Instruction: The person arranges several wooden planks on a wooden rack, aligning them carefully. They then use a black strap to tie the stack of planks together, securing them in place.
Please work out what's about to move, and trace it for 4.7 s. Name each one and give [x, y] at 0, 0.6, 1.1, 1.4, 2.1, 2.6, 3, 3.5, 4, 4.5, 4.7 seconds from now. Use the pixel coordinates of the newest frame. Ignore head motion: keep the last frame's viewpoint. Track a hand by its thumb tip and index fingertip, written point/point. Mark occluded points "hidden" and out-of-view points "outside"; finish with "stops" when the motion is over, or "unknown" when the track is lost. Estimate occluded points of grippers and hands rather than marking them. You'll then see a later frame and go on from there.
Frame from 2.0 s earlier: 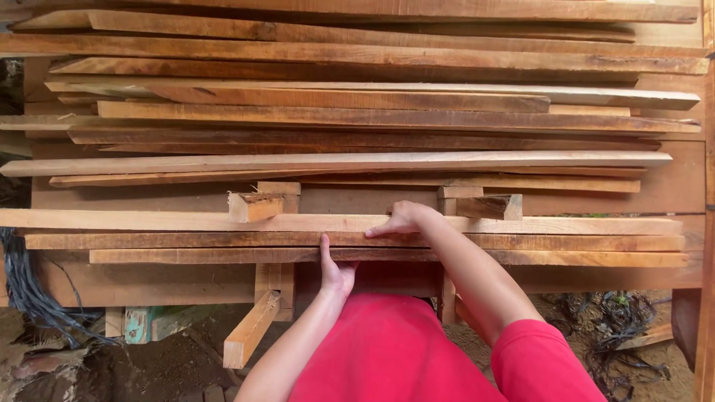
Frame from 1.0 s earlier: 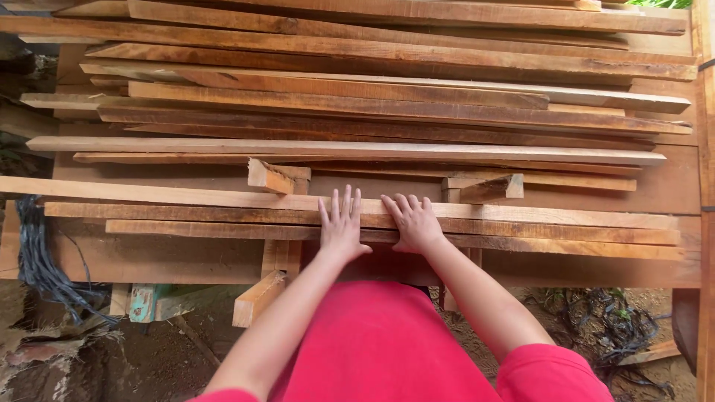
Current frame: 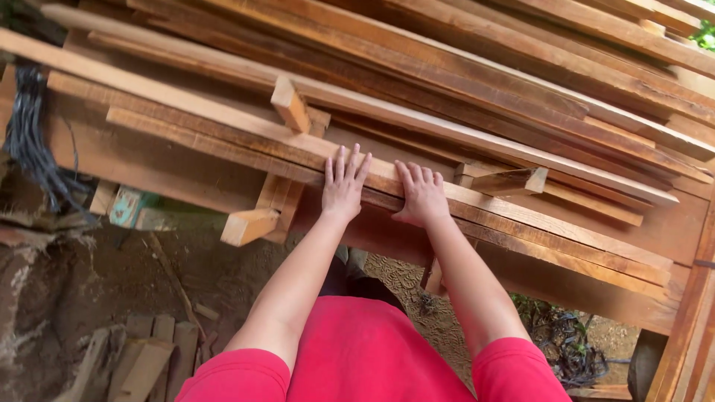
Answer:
bundle of wooden planks: [363, 184] [350, 157] stops
black plastic strap: hidden hidden hidden hidden hidden hidden [107, 116] [123, 120] [142, 93] [218, 100] [232, 100]
left hand: [352, 204]/[367, 156] [337, 175]/[333, 151] [130, 145]/[126, 130] [124, 155]/[104, 118] [80, 133]/[82, 128] [76, 136]/[81, 128] [83, 137]/[87, 131] [89, 97]/[107, 100] [131, 82]/[138, 76] [189, 78]/[200, 79] [218, 84]/[227, 83]
right hand: [394, 222]/[399, 161] [333, 174]/[328, 165] [157, 138]/[159, 111] [151, 148]/[154, 102] [93, 156]/[100, 138] [96, 125]/[112, 132] [112, 129]/[114, 127] [145, 141]/[134, 143] [134, 107]/[145, 113] [228, 107]/[225, 104] [218, 101]/[215, 96]

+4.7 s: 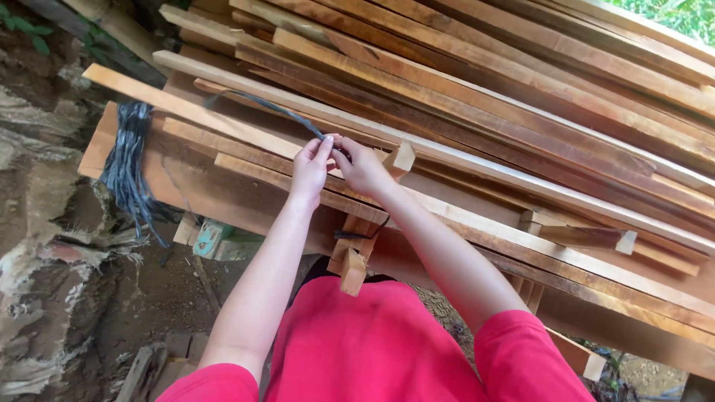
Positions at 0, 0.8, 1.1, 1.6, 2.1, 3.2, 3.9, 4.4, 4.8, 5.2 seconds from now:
black plastic strap: [343, 153] [346, 148] [351, 162] [351, 157] [352, 153] [355, 152] [340, 171] [344, 134] [339, 152] [340, 158]
left hand: [332, 138]/[338, 137] [280, 191]/[291, 194] [305, 186]/[317, 187] [309, 191]/[317, 191] [346, 229]/[341, 236] [343, 189]/[330, 200] [330, 140]/[330, 164] [341, 163]/[335, 174] [343, 157]/[341, 173] [341, 158]/[334, 169]
right hand: [333, 154]/[328, 149] [346, 149]/[344, 150] [351, 156]/[346, 161] [355, 158]/[361, 165] [355, 151]/[355, 156] [356, 153]/[351, 169] [355, 176]/[348, 171] [348, 130]/[336, 133] [357, 161]/[342, 144] [349, 155]/[346, 155]

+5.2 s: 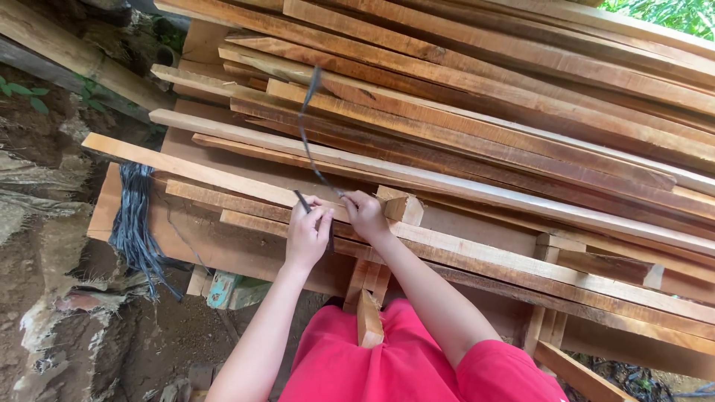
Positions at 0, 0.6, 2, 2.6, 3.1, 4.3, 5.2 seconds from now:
black plastic strap: [333, 207] [335, 210] [332, 206] [338, 209] [341, 209] [340, 202] [345, 197]
left hand: [333, 211]/[328, 221] [336, 189]/[324, 168] [340, 207]/[338, 203] [340, 206]/[342, 206] [342, 204]/[341, 204] [327, 177]/[341, 188] [337, 153]/[346, 171]
right hand: [343, 199]/[340, 199] [341, 206]/[341, 213] [344, 210]/[339, 199] [337, 219]/[348, 215] [344, 222]/[351, 215] [343, 212]/[351, 202] [353, 206]/[353, 202]

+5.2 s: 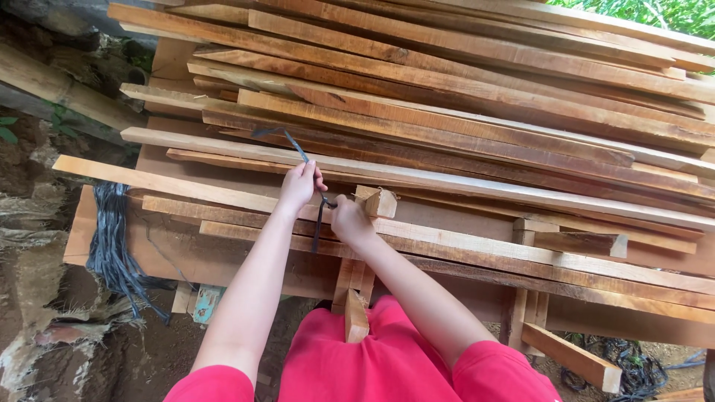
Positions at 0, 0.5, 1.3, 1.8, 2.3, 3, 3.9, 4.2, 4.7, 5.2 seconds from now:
black plastic strap: [324, 202] [326, 200] [325, 209] [317, 212] [320, 206] [312, 199] [327, 222] [328, 223] [326, 220] [324, 215]
left hand: [311, 160]/[321, 176] [309, 159]/[319, 172] [316, 166]/[318, 178] [312, 196]/[322, 214] [320, 215]/[322, 220] [313, 194]/[317, 219] [328, 225]/[322, 235] stops
right hand: [333, 211]/[333, 207] [337, 190]/[330, 206] [331, 230]/[339, 241] [336, 193]/[329, 206] [330, 175]/[329, 179] [329, 185]/[324, 190] [324, 204]/[336, 198] [322, 205]/[336, 212] [318, 191]/[313, 204] [319, 186]/[315, 200]

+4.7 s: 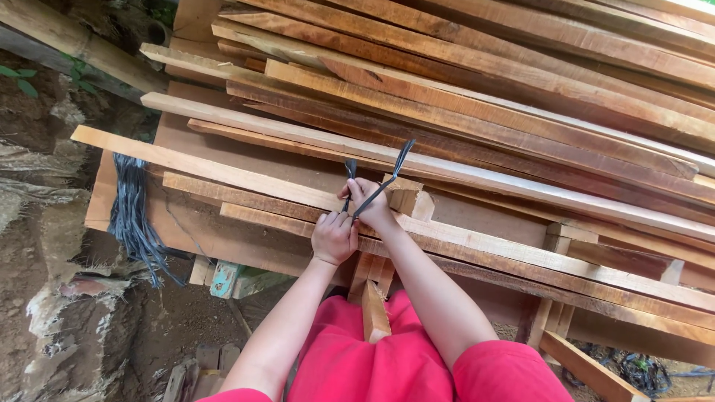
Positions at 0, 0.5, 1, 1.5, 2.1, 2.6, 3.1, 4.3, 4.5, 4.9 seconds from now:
black plastic strap: [355, 213] [354, 208] [336, 195] [341, 193] [333, 212] [338, 213] [349, 191] [351, 203] [349, 206] [352, 201]
left hand: [360, 219]/[352, 226] [358, 217]/[351, 226] [337, 185]/[341, 211] [345, 194]/[343, 218] [345, 212]/[341, 212] [344, 207]/[345, 201] [349, 196]/[343, 211] [357, 212]/[350, 219] stops
right hand: [349, 181]/[342, 195] [350, 176]/[346, 190] [345, 169]/[340, 181] [348, 173]/[343, 181] [349, 176]/[343, 185] [347, 175]/[342, 184] [345, 174]/[341, 179] [348, 200]/[346, 204] [347, 195]/[346, 204] [350, 188]/[346, 193]

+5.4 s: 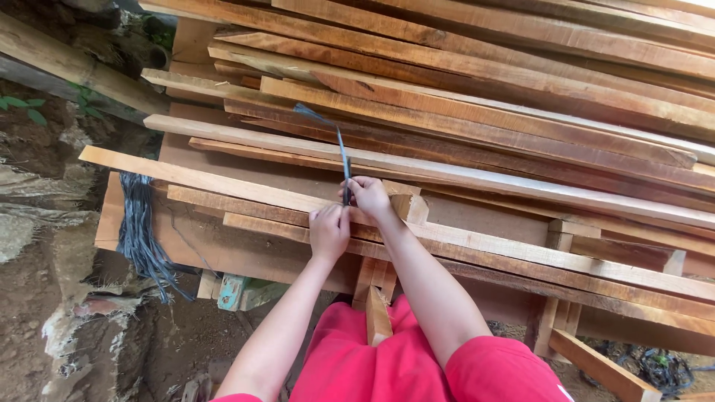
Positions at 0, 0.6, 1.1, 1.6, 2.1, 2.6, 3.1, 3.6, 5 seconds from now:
left hand: [350, 208]/[346, 221] [337, 169]/[338, 181] [329, 198]/[331, 196] [336, 196]/[335, 195] [337, 196]/[337, 195] [340, 194]/[333, 195] [341, 191]/[330, 196] [333, 179]/[333, 182] [339, 175]/[334, 177]
right hand: [348, 182]/[342, 188] [337, 194]/[335, 195] [341, 185]/[339, 188] [340, 189]/[342, 188] [346, 196]/[339, 192] [342, 207]/[348, 204] [351, 198]/[353, 203] [348, 218]/[353, 218] [354, 210]/[347, 209]

